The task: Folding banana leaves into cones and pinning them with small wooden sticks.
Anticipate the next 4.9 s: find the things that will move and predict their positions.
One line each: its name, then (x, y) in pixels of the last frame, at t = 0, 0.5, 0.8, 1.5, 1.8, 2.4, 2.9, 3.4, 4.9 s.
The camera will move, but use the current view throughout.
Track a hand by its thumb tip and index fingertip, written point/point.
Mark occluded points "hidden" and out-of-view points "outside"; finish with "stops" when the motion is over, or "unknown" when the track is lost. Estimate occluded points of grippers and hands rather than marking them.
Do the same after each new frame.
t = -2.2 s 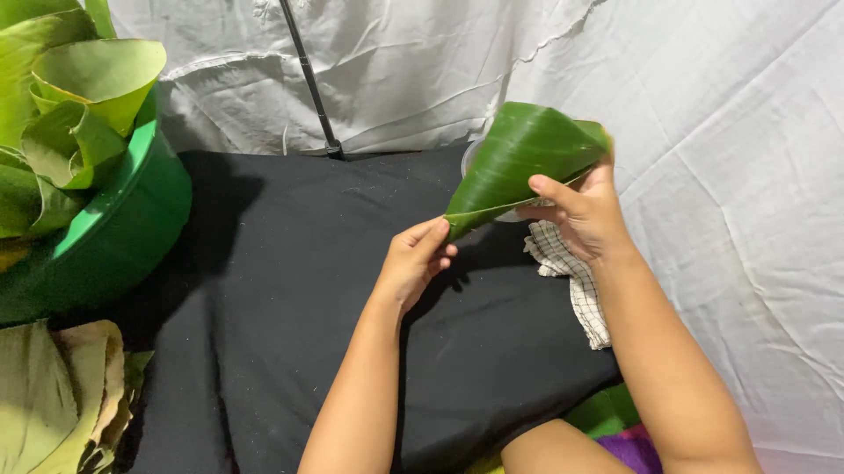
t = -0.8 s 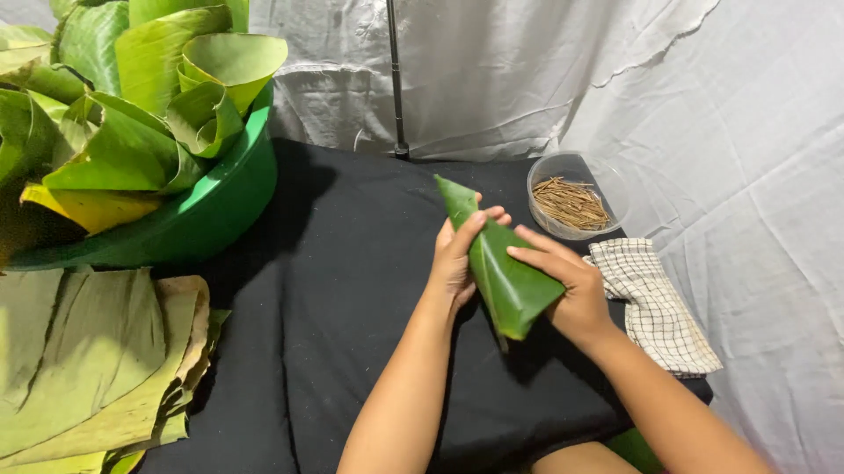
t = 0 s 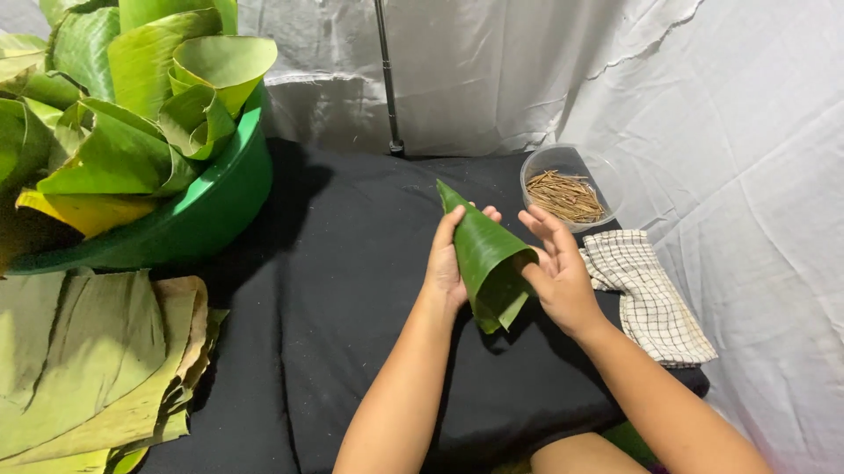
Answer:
dark green banana leaf cone: (485, 257) (495, 246) (482, 239) (447, 223) (214, 127) outside (35, 41) outside outside
green banana leaf cone: (108, 158) (108, 158) (108, 158) (108, 158) (108, 158) (109, 128) (56, 99) (40, 100) outside
left hand: (461, 208)/(474, 206) (456, 206)/(473, 216) (479, 215)/(482, 213) (465, 235)/(409, 191) (222, 169)/(167, 68) outside outside outside outside
right hand: (523, 267)/(533, 207) (527, 257)/(521, 215) (522, 274)/(499, 247) (518, 223)/(495, 195) (365, 149)/(362, 82) (74, 4)/(95, 9) (184, 121)/(174, 78) (106, 89)/outside (87, 105)/(18, 34)

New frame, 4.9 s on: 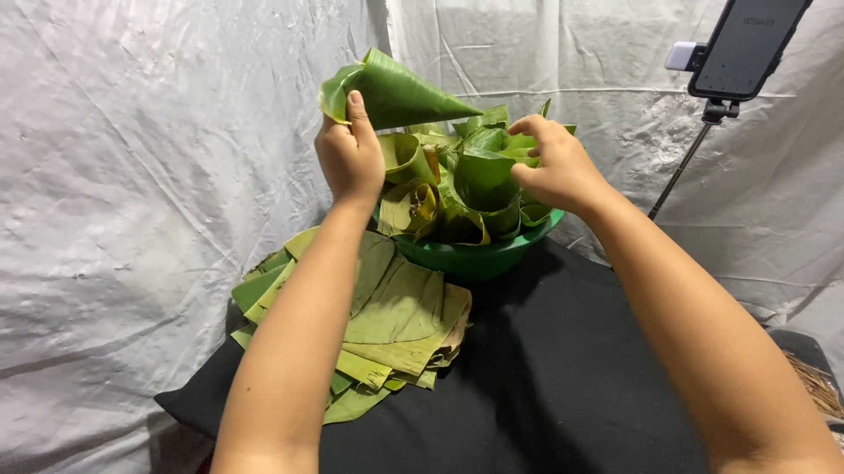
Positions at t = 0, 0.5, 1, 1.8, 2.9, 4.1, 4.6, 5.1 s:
green banana leaf cone: (392, 95) (457, 154) (504, 192) stops
rectangular light green banana leaf: hidden hidden hidden hidden (378, 321) (393, 336) (372, 379) (522, 355)
stack of flat banana leaves: (363, 319) (363, 319) (363, 319) (363, 319) (353, 257) (361, 272) (366, 297) (366, 297)
left hand: (358, 91)/(361, 111) (441, 143)/(433, 152) (463, 243)/(462, 189) (450, 258)/(448, 223) (295, 305)/(271, 305) (368, 308)/(342, 287) (331, 366)/(312, 331) (443, 352)/(445, 341)
right hand: (523, 174)/(512, 133) (531, 185)/(510, 149) (516, 191)/(514, 168) (537, 246)/(543, 198) (442, 287)/(445, 282) (401, 348)/(415, 299) (428, 302)/(440, 269) (599, 360)/(594, 312)

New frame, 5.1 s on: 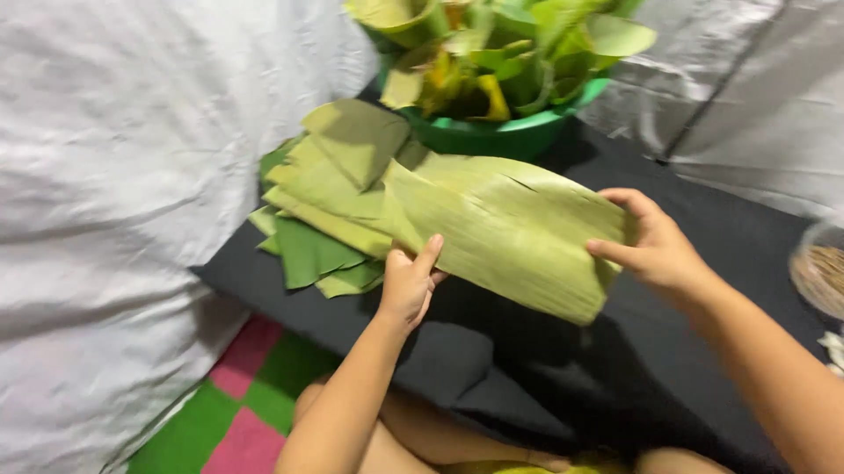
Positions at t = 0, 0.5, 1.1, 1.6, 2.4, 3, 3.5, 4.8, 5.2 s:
rectangular light green banana leaf: (505, 233) (681, 292) (736, 268) (736, 268) (736, 268) (736, 268) (769, 277) (711, 308) (711, 308)
white checked cloth: (833, 350) outside (706, 303) (633, 279) (626, 286) outside outside (628, 305) (675, 296)
left hand: (435, 242)/(438, 234) (550, 299)/(554, 270) (563, 333)/(556, 276) (554, 333)/(551, 272) (546, 332)/(544, 269) (558, 340)/(570, 279) (562, 284)/(577, 268) (562, 322)/(568, 294) (560, 317)/(566, 290)
right hand: (594, 251)/(595, 203) (803, 323)/(831, 294) (687, 280)/(683, 257) (594, 280)/(594, 247) (589, 287)/(596, 248) (777, 370)/(768, 316) outside/(837, 317) (617, 297)/(619, 281) (626, 297)/(644, 260)

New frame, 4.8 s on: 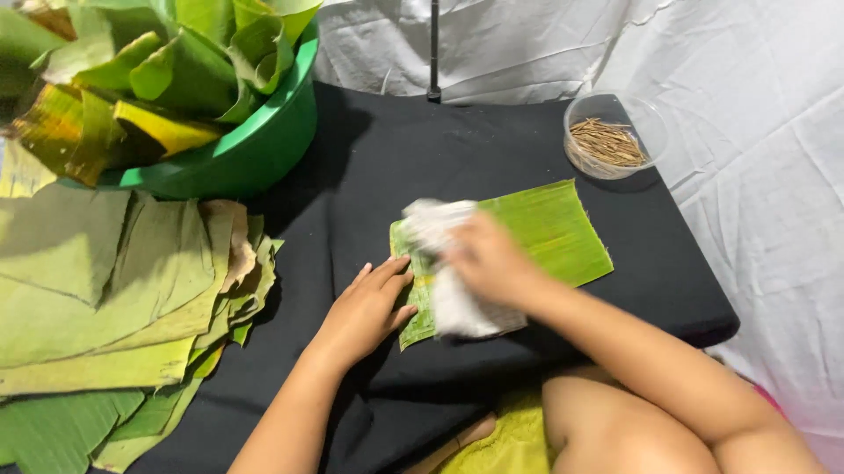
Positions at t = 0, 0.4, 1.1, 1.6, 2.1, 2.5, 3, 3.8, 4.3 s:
rectangular light green banana leaf: (508, 253) (508, 253) (508, 253) (508, 253) (492, 263) (413, 243) (396, 265) (429, 281) (434, 281)
white checked cloth: (458, 267) (493, 238) (466, 256) (631, 247) (638, 252) stops
left hand: (413, 312)/(409, 277) (408, 307)/(405, 274) (406, 316)/(400, 280) (404, 309)/(394, 276) (409, 312)/(405, 277) (368, 280)/(385, 226) (384, 279)/(379, 240) (397, 292)/(391, 246) (383, 287)/(414, 256)
right hand: (451, 258)/(449, 240) (461, 252)/(462, 206) (432, 273)/(426, 225) (612, 239)/(597, 214) (556, 195)/(565, 186) (541, 298)/(522, 278) (487, 257)/(488, 224) (512, 237)/(525, 204) (535, 208)/(489, 258)

